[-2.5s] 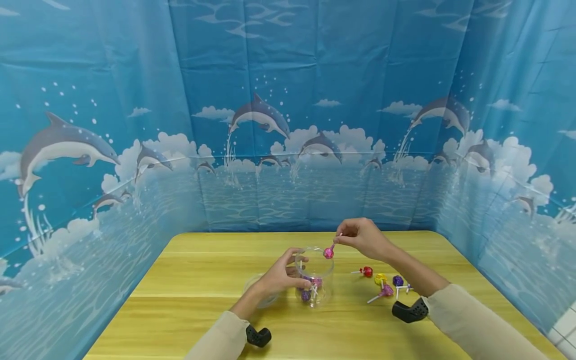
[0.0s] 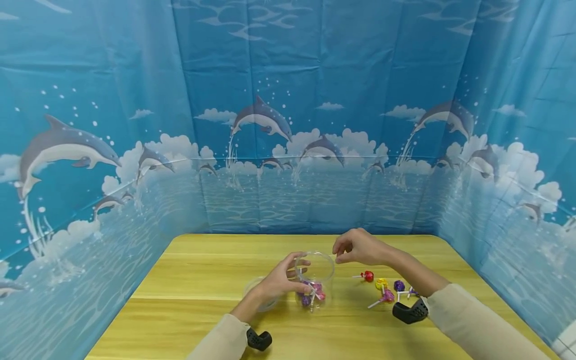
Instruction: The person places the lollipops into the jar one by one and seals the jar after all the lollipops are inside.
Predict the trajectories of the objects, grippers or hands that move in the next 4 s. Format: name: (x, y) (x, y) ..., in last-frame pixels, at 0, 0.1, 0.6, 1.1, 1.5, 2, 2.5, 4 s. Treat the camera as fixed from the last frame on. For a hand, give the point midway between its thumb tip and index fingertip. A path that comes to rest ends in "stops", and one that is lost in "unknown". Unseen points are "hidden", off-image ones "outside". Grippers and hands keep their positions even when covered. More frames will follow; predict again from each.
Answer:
purple lollipop: hidden (420, 293) (420, 293) (420, 293) (417, 293) (414, 293) (411, 294) (362, 262)
right hand: (343, 260) (347, 259) (366, 262) (385, 281) (399, 288) (407, 295) (412, 278) (374, 247)

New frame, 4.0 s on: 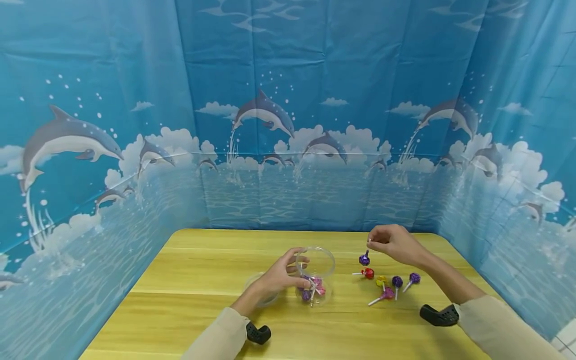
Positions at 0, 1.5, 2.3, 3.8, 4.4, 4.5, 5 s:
purple lollipop: (364, 260) (324, 270) (326, 285) stops
right hand: (376, 245) (325, 260) (330, 256) (393, 267) (413, 286) (416, 288) (417, 291)

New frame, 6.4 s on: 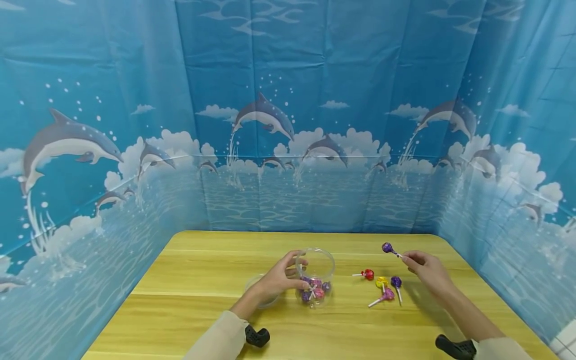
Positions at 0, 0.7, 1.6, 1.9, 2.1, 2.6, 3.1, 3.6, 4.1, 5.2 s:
purple lollipop: (387, 248) (340, 242) (301, 267) (307, 283) stops
dark purple lollipop: (396, 282) (396, 282) (396, 282) (396, 282) (396, 282) (396, 282) (396, 282) (396, 282) (396, 282) (394, 264)
right hand: (410, 257) (365, 244) (320, 261) (318, 258) (320, 257) (334, 253) (360, 251) (388, 265) (407, 291) (415, 273)

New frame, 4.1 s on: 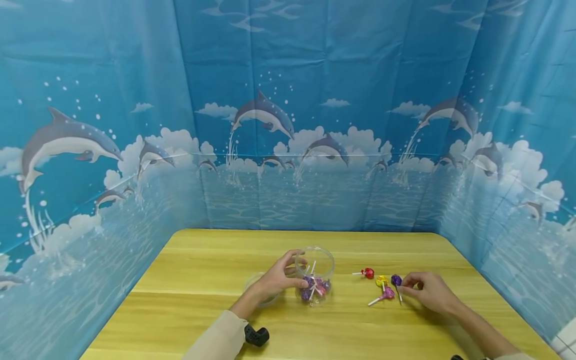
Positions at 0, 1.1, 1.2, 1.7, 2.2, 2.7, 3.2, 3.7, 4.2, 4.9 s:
dark purple lollipop: (396, 280) (395, 263) (387, 262) (361, 246) (326, 248) (305, 260) (300, 275) stops
right hand: (407, 290) (416, 272) (410, 267) (384, 248) (347, 248) (325, 255) (320, 252) (337, 251) (357, 252) (392, 271)

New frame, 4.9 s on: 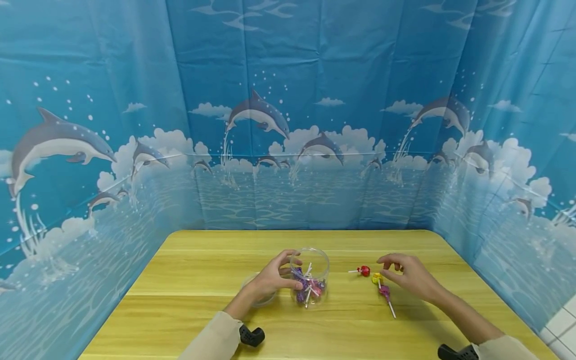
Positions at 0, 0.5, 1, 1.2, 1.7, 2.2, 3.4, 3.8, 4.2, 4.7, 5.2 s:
pink lollipop: (384, 291) (384, 291) (383, 289) (383, 287) (382, 279) (376, 266) (323, 245) (307, 251) (300, 262) (303, 271) (303, 271)
right hand: (387, 268) (399, 306) (406, 299) (407, 296) (406, 283) (401, 270) (347, 246) (331, 250) (319, 255) (315, 256) (324, 254)

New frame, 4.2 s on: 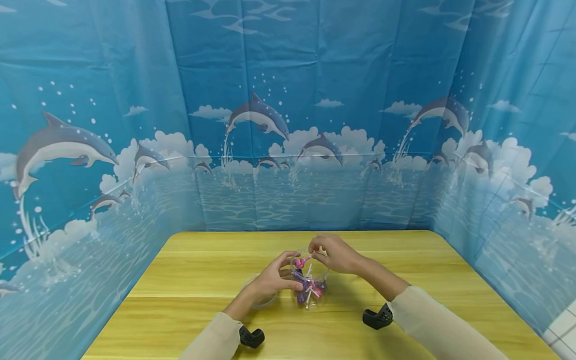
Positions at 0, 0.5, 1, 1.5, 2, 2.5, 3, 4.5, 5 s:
yellow lollipop: (377, 279) (377, 279) (377, 279) (377, 279) (377, 279) (377, 279) (377, 279) (374, 271) (367, 265)
right hand: (319, 256) (315, 257) (323, 255) (344, 252) (358, 256) (377, 265) (383, 278) (391, 261) (385, 255)

